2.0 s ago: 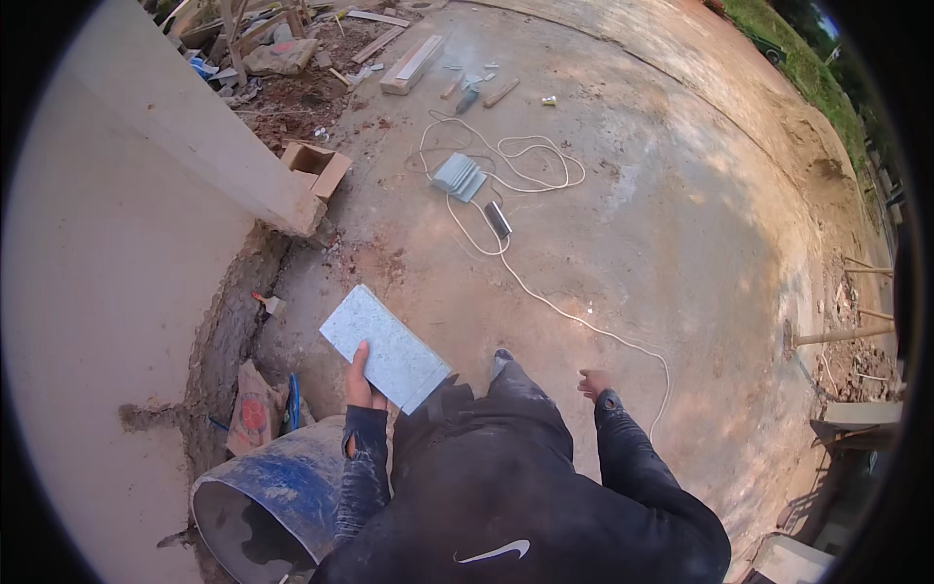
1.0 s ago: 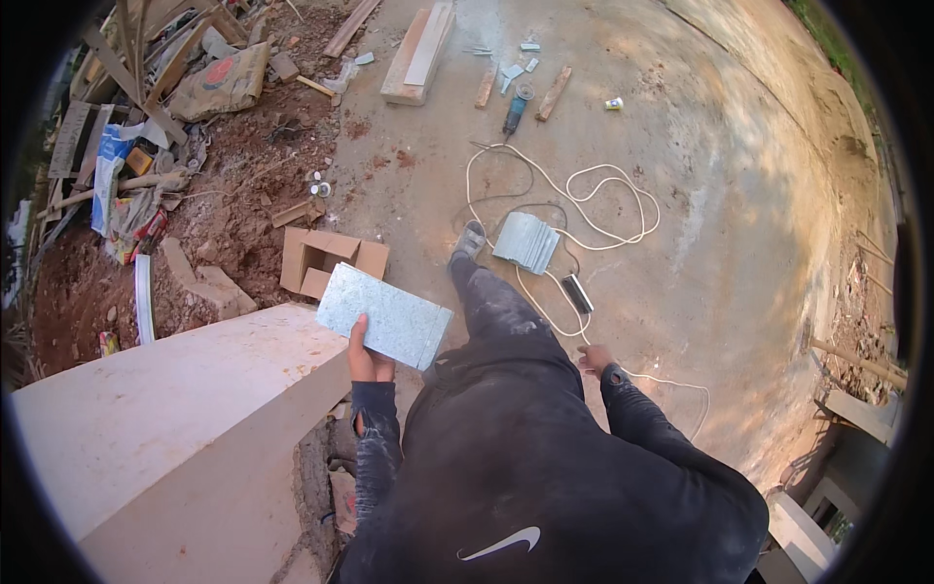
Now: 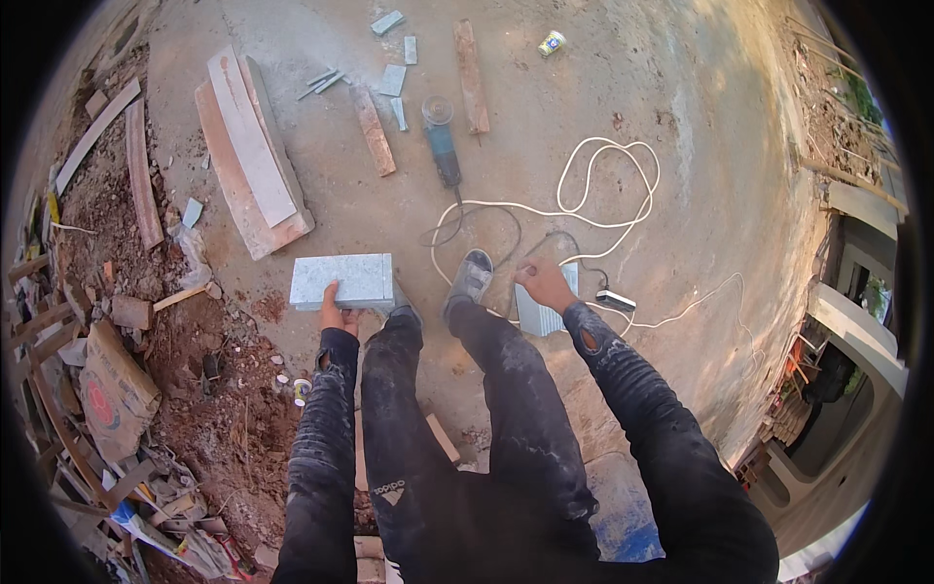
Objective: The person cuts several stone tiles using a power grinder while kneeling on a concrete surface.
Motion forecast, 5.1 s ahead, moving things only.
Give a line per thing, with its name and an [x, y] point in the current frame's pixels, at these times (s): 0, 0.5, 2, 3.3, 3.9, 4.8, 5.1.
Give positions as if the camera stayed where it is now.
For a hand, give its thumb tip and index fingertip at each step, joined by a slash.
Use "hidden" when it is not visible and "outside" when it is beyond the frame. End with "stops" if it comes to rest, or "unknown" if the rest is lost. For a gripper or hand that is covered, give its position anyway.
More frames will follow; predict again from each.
pale blue-green stone tile: [341, 279] [354, 236] [353, 223] [372, 139] stops
small stack of pale blue-green stone tiles: [343, 283] [360, 230] [361, 220] stops
left hand: [334, 282]/[332, 283] [350, 241]/[350, 238] [374, 254]/[351, 236] [371, 154]/[375, 122] [389, 108]/[401, 90] [373, 160]/[364, 123] [430, 199]/[416, 174]
right hand: [516, 276]/[521, 267] [438, 171]/[463, 144] [440, 165]/[461, 144] [441, 164]/[459, 146] [443, 165]/[458, 149] [446, 161]/[458, 149] [444, 165]/[444, 160]

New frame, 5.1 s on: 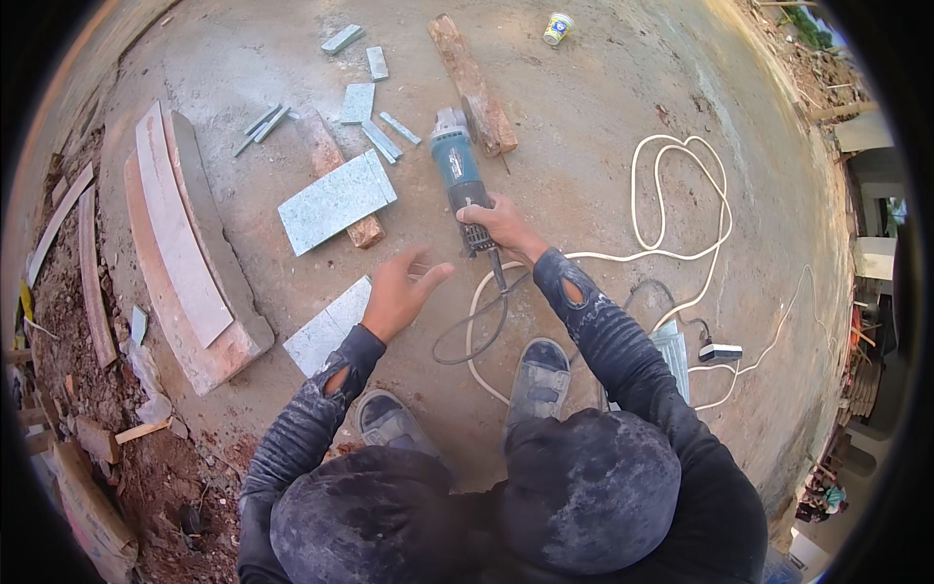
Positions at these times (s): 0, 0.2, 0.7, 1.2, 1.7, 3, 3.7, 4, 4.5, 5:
teal angle grinder: [460, 172] [445, 150] [446, 149] [447, 149] [447, 149] [402, 176] [350, 185] [345, 183] [340, 161] [322, 178]
pale blue-green stone tile: [337, 201] [337, 201] [337, 201] [337, 201] [337, 201] [322, 202] [314, 211] [305, 197] [297, 195] [314, 178]
left hand: [450, 276]/[419, 240] [476, 240]/[469, 214] [502, 106]/[496, 26] [438, 117]/[446, 109] [363, 231]/[344, 223] [354, 207]/[351, 190] [296, 207]/[293, 203] [285, 190]/[283, 189] [290, 194]/[278, 200] [296, 219]/[268, 182]
right hand: [461, 213]/[459, 209] [448, 211]/[447, 198] outside [427, 8]/[439, 18] [423, 185]/[429, 184] [409, 238]/[427, 206] [358, 237]/[382, 209] [352, 230]/[373, 203] [350, 216]/[371, 190] [335, 232]/[354, 201]

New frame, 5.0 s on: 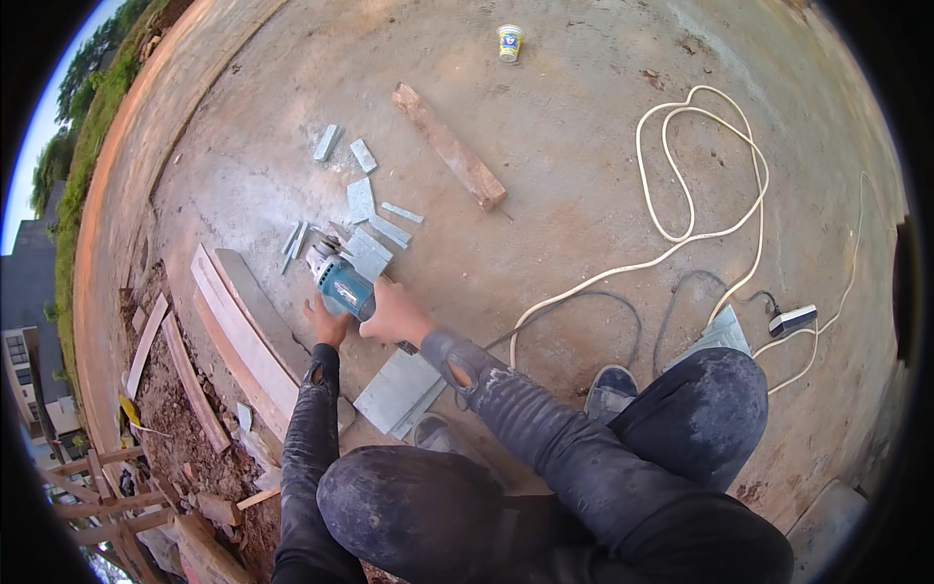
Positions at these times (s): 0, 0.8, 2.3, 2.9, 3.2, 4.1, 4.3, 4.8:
teal angle grinder: [346, 285] [341, 278] [344, 258] [345, 257] [345, 257] [349, 261] stops
pale blue-green stone tile: [355, 269] [352, 267] hidden [338, 288] stops
right hand: [369, 326]/[381, 293] [362, 317]/[378, 287] [361, 298]/[380, 262] [362, 297]/[380, 262] [363, 297]/[380, 261] [366, 300]/[383, 265] [366, 302]/[383, 267] [366, 308]/[387, 273]

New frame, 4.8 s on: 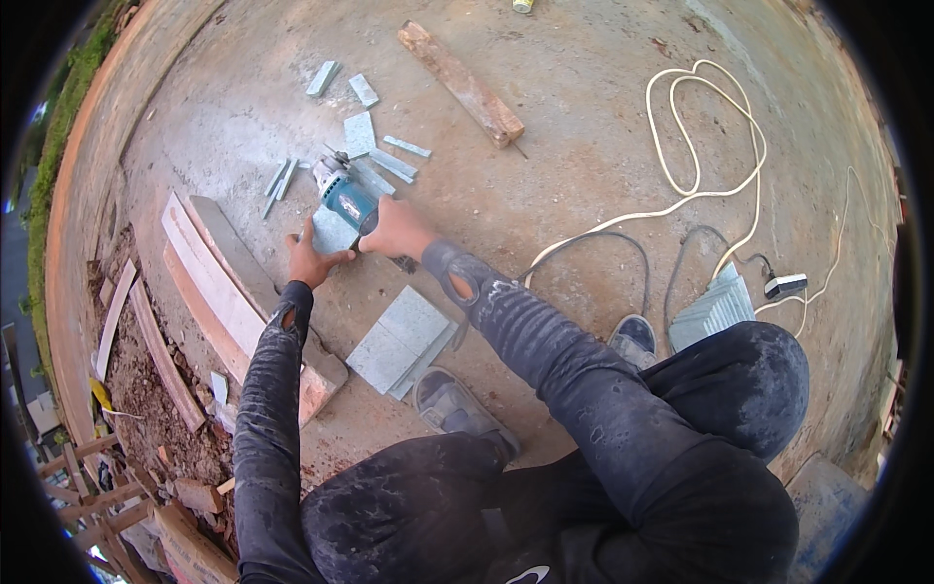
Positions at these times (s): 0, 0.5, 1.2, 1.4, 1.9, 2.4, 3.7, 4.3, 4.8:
teal angle grinder: [349, 201] [353, 206] [364, 214] [366, 217] [375, 225] [385, 232] [387, 234] [379, 223] [367, 214]
right hand: [365, 248]/[388, 210] [372, 252]/[393, 215] [386, 259]/[404, 225] [387, 260]/[406, 231] [399, 269]/[416, 238] [407, 275]/[425, 244] [412, 276]/[427, 245] [404, 268]/[418, 237] [392, 259]/[407, 229]

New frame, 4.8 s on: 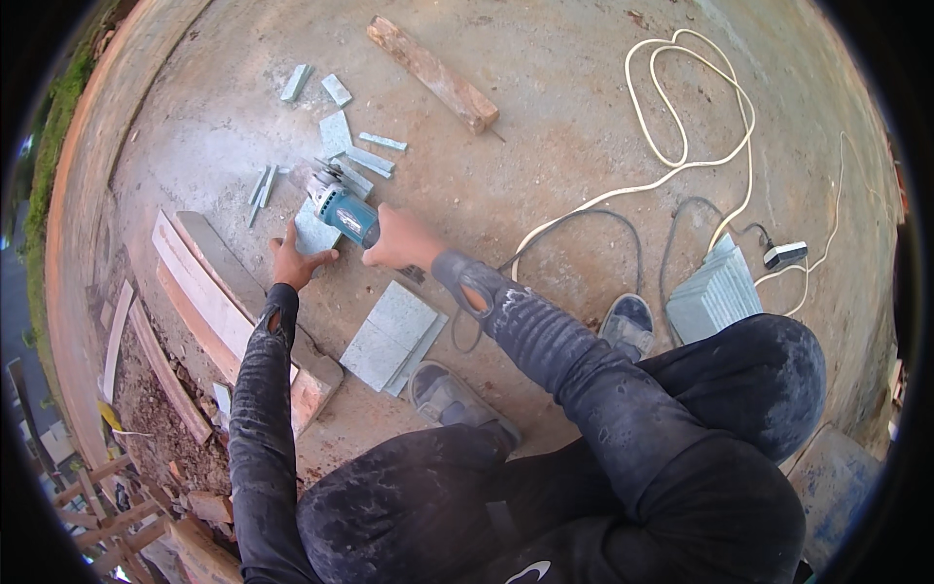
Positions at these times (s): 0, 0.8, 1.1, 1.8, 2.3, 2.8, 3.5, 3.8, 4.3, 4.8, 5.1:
teal angle grinder: [347, 213] [329, 201] [325, 198] [323, 197] [325, 198] [329, 200] [332, 202] [333, 203] [336, 207] stops
right hand: [375, 256]/[389, 224] [350, 244]/[368, 210] [344, 236]/[361, 207] [345, 236]/[361, 209] [347, 241]/[364, 211] [350, 246]/[367, 211] [355, 247]/[372, 215] [356, 248]/[374, 214] [360, 250]/[377, 217] stops

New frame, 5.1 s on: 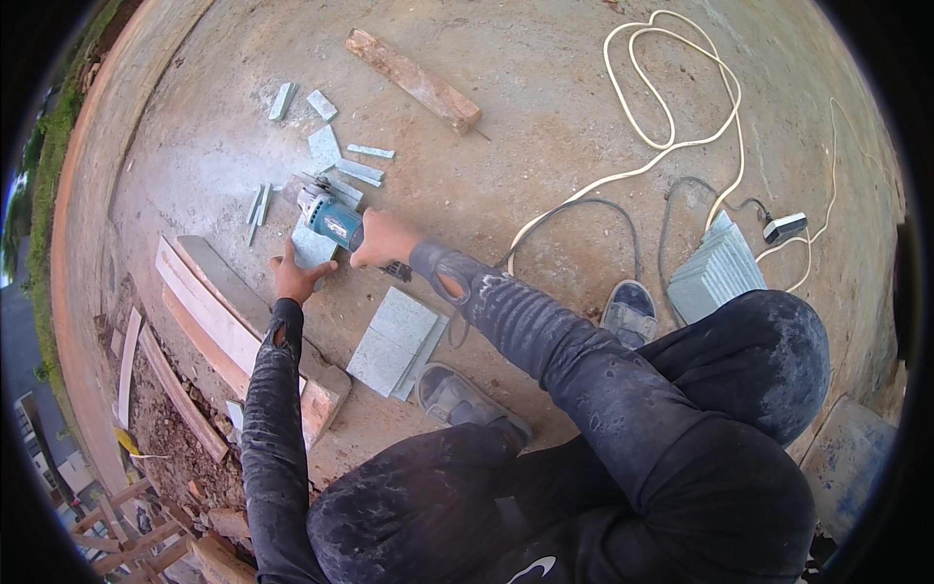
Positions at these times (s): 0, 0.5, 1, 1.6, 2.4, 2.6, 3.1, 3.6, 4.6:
teal angle grinder: [336, 222] [339, 224] [344, 226] [349, 229] [356, 233] [356, 231] [398, 180] [409, 174] [412, 184]
pale blue-green stone tile: [317, 237] [315, 236] [315, 235] [314, 234] [315, 232] [315, 234] [325, 228] [253, 342] [255, 378]
right hand: [362, 262]/[376, 228] [367, 264]/[380, 232] [373, 267]/[384, 235] [376, 269]/[389, 236] [382, 274]/[394, 243] [381, 272]/[394, 243] [413, 227]/[428, 200] [423, 218]/[429, 197] [424, 229]/[435, 208]

